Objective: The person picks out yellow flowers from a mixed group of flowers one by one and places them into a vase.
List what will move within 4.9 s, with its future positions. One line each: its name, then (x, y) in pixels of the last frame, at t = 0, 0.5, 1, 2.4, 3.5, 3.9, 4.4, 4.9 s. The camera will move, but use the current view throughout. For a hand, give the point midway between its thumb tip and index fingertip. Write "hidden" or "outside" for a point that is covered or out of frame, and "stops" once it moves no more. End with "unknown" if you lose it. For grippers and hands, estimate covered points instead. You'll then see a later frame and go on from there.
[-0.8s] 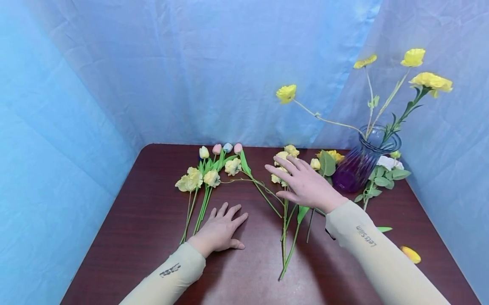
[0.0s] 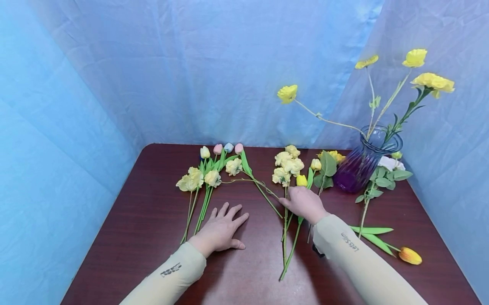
pale yellow rose spray: (287, 181) (286, 181) (276, 169) (234, 132) (297, 103) (325, 98) (366, 88) (388, 91)
right hand: (287, 201) (288, 206) (281, 194) (297, 145) (338, 127) (354, 122) (373, 121) (382, 128)

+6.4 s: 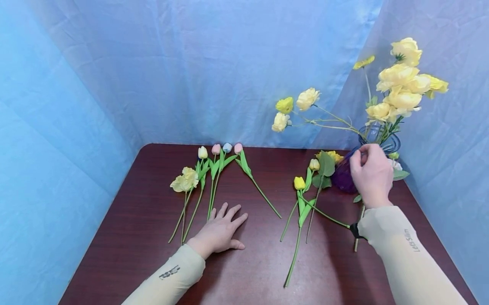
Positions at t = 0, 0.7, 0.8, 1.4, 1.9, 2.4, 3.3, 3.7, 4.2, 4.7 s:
sunflower with leaves: (325, 172) (325, 172) (325, 172) (324, 172) (314, 161) (287, 164) (264, 166) (271, 157) (282, 148) (299, 131)
right hand: (362, 151) (326, 184) (323, 189) (319, 198) (320, 187) (305, 183) (297, 164) (309, 151) (322, 137) (335, 131)

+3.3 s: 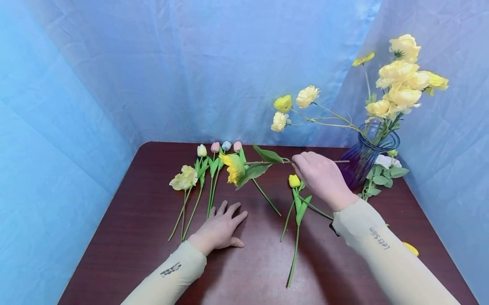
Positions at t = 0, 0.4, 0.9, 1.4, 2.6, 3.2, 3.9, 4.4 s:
sunflower with leaves: (264, 164) (271, 155) (281, 146) (299, 129) hidden (468, 96) (477, 116) (466, 116)
right hand: (297, 162) (309, 149) (322, 135) (335, 129) unknown

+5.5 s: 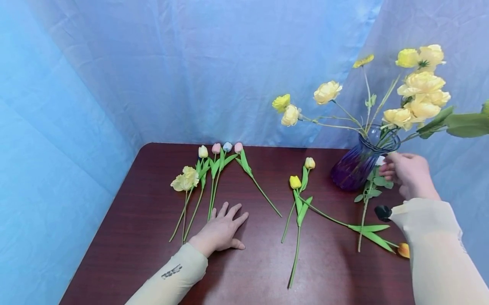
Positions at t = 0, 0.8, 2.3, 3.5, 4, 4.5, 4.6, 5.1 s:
pink tulip: (252, 176) (252, 176) (252, 176) (254, 176) (258, 176) (269, 181) (270, 182) (258, 187)
right hand: (384, 157) (321, 196) (272, 208) (279, 202) (286, 200) (305, 206) (305, 207) (286, 216)

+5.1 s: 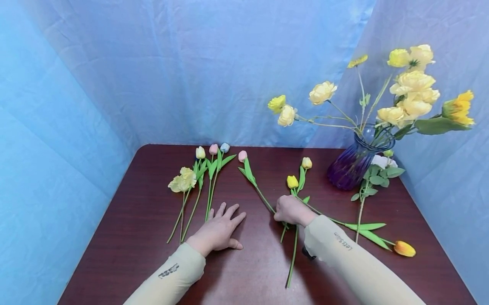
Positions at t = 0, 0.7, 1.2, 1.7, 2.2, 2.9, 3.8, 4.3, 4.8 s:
pink tulip: (255, 186) (245, 192) stops
pale yellow ruffled poppy: (183, 186) (183, 186) (183, 186) (183, 186) (183, 186) (198, 182) (221, 189) stops
cream white tulip: (200, 178) (200, 178) (200, 178) (200, 178) (200, 178) (209, 178) (221, 182) stops
left hand: (246, 227) (242, 212) (239, 211) (207, 202) (184, 211) (215, 203) (244, 212) (220, 208) (189, 203)
right hand: (283, 215) (259, 223) (273, 207) (292, 201) (295, 202) (292, 203) (290, 203) (279, 200) (262, 202)

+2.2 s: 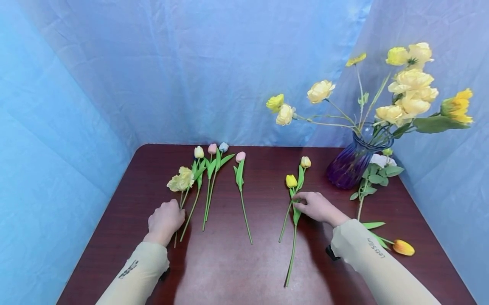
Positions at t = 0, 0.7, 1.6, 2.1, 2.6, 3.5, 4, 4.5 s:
pale yellow ruffled poppy: (181, 186) (197, 181) (220, 189) (220, 188) (220, 188) (220, 188) (220, 188) (222, 181)
cream white tulip: (199, 178) (207, 178) (220, 181) stops
left hand: (182, 211) (213, 203) (243, 211) (219, 208) (188, 203) (182, 208) stops
right hand: (294, 201) (290, 203) (289, 203) (278, 199) (261, 202) (243, 206) (239, 207) (246, 195)

